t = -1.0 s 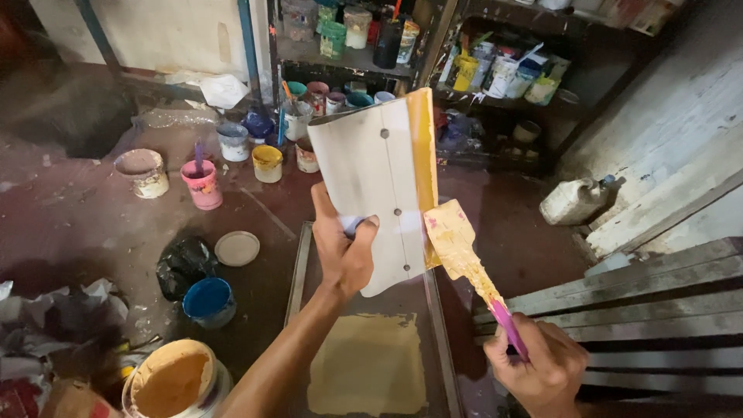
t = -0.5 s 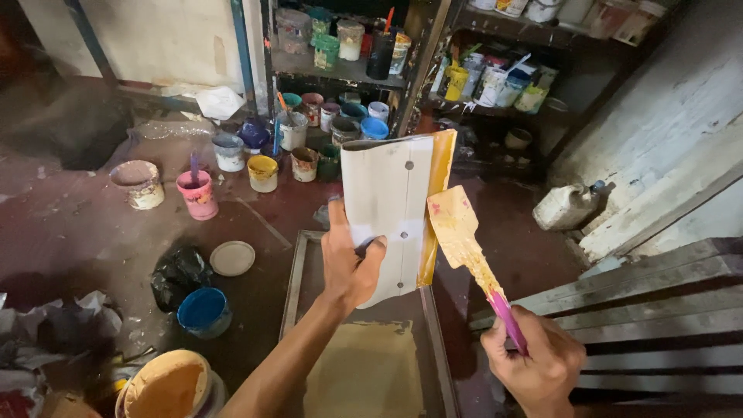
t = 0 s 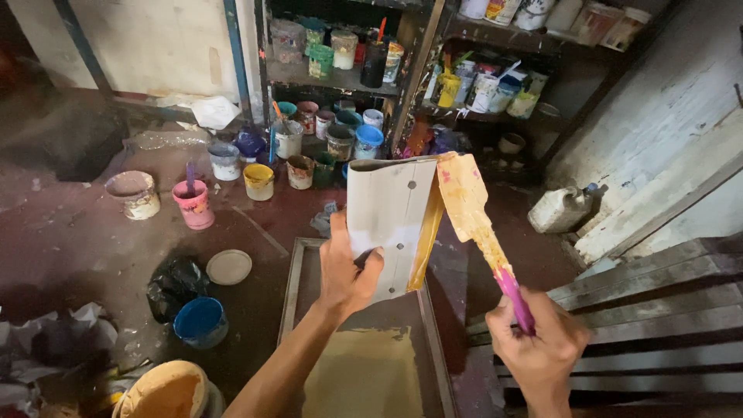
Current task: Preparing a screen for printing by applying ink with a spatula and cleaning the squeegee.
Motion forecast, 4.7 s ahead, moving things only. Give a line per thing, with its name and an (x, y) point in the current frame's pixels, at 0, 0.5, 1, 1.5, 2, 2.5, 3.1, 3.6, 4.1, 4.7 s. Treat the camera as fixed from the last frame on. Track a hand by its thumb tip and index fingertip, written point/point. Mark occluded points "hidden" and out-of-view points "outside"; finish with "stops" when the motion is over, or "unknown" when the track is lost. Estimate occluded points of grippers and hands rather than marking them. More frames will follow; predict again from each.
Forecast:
metal squeegee with yellow blade: (395, 226) (314, 195) (201, 199) (251, 193) (345, 238) (354, 241) (301, 205) (305, 210) (308, 209) (150, 268)
ink-covered spatula with pink handle: (490, 244) (492, 279) (271, 381) (343, 341) (488, 286) (476, 293) (476, 292) (425, 302) (449, 282) (261, 394)
left hand: (374, 252)/(359, 223) (297, 227)/(271, 197) (170, 228)/(141, 202) (224, 219)/(196, 206) (349, 251)/(348, 258) (364, 255)/(361, 263) (277, 192)/(276, 197) (278, 194)/(284, 194) (282, 194)/(285, 185) (127, 267)/(132, 244)
right hand: (512, 295)/(515, 309) (520, 328)/(510, 328) (309, 373)/(310, 392) (372, 354)/(358, 349) (517, 345)/(498, 349) (506, 345)/(494, 345) (505, 350)/(492, 352) (446, 349)/(448, 342) (465, 335)/(458, 331) (299, 382)/(301, 408)

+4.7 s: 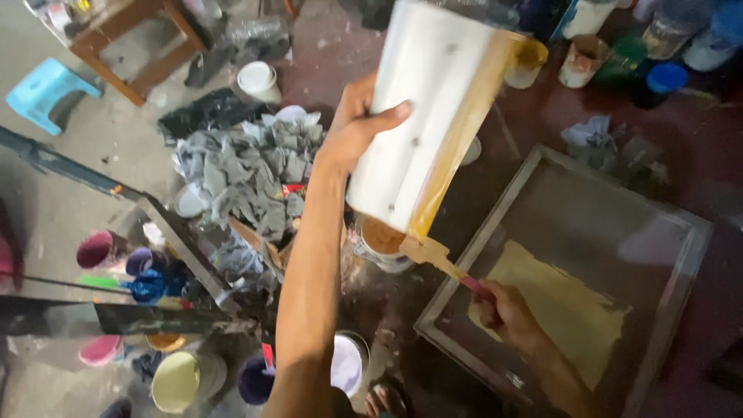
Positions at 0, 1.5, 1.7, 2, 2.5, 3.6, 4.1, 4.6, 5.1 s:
metal squeegee with yellow blade: (430, 116) (572, 107) (567, 124) (574, 146) (587, 181) (402, 150) (410, 125) (409, 113) (419, 93)
ink-covered spatula with pink handle: (449, 269) hidden (621, 324) (647, 302) outside (449, 270) (434, 232) (415, 214) (401, 227)
left hand: (415, 108)/(423, 87) (567, 60)/(571, 92) (557, 86)/(577, 89) (571, 101)/(601, 99) (592, 134)/(617, 130) (408, 154)/(402, 137) (415, 125)/(402, 104) (400, 125)/(400, 84) (401, 114)/(401, 83)

